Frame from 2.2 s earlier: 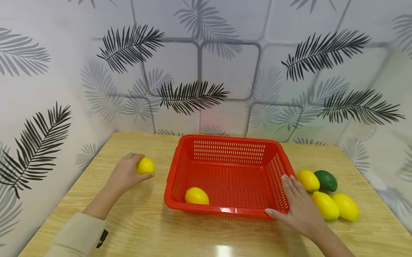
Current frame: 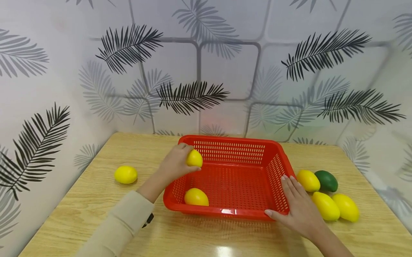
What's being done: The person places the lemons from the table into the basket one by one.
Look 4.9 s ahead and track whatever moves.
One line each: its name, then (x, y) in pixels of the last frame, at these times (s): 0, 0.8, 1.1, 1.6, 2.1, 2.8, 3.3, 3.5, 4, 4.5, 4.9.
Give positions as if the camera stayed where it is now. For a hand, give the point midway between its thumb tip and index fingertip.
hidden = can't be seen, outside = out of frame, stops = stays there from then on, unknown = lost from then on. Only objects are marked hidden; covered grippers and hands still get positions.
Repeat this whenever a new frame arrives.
yellow lemon: (194, 159) (199, 172) (199, 175) (201, 179) (199, 178) stops
left hand: (199, 157) (204, 168) (204, 171) (205, 175) (205, 170) (189, 158) (174, 156) (168, 157) (154, 162) (144, 165) (140, 168)

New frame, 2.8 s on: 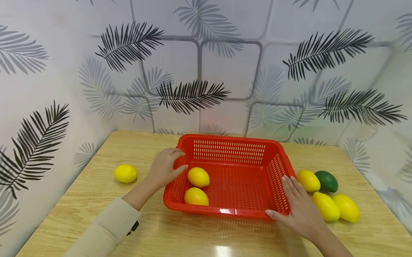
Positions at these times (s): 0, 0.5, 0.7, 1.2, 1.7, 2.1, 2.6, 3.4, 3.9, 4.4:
yellow lemon: (126, 173) (126, 173) (126, 173) (126, 173) (126, 173) (129, 172) (130, 173) (129, 173) (131, 170) (134, 166)
left hand: (189, 158) (174, 156) (168, 156) (154, 161) (143, 165) (140, 167) (139, 168) (138, 168) (140, 166) (143, 163)

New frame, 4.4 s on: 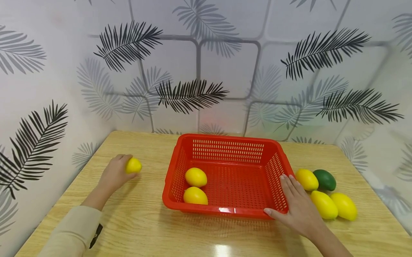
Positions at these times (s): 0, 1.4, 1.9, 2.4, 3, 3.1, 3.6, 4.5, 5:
yellow lemon: (133, 166) (153, 152) (162, 150) (177, 151) (195, 158) (198, 161) (214, 177) (222, 194) (222, 197)
left hand: (142, 162) (161, 149) (169, 147) (183, 148) (200, 156) (203, 158) (218, 173) (225, 189) (226, 191)

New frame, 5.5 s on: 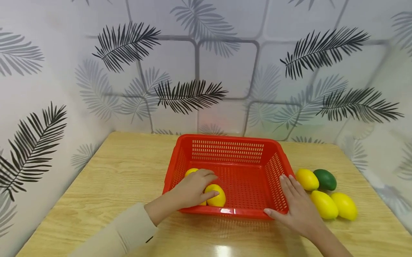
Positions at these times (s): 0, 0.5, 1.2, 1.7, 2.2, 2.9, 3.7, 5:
yellow lemon: (325, 205) (325, 205) (325, 205) (325, 205) (325, 205) (321, 202) (318, 202) (315, 195)
left hand: (218, 181) (202, 172) (196, 180) unknown

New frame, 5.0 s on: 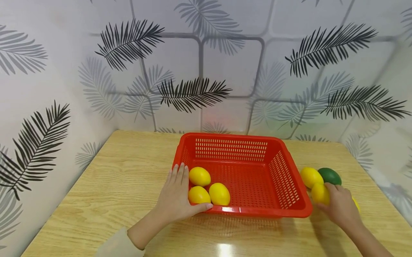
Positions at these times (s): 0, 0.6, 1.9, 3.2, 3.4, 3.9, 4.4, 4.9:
yellow lemon: (321, 195) (320, 183) (306, 156) (271, 159) (268, 163) (262, 177) (260, 181) (265, 177)
right hand: (314, 189) (312, 179) (299, 153) (266, 156) (263, 159) (257, 173) (256, 177) (259, 168)

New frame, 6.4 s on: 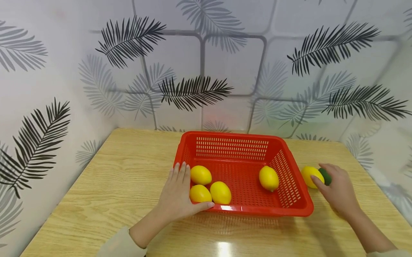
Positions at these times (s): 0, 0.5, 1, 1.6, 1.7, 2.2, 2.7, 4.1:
yellow lemon: (346, 203) (346, 203) (346, 203) (343, 202) (343, 202) (344, 202) (347, 196) (338, 171)
right hand: (308, 168) (318, 177) (328, 186) (332, 191) (332, 191) (332, 191) (335, 187) (326, 165)

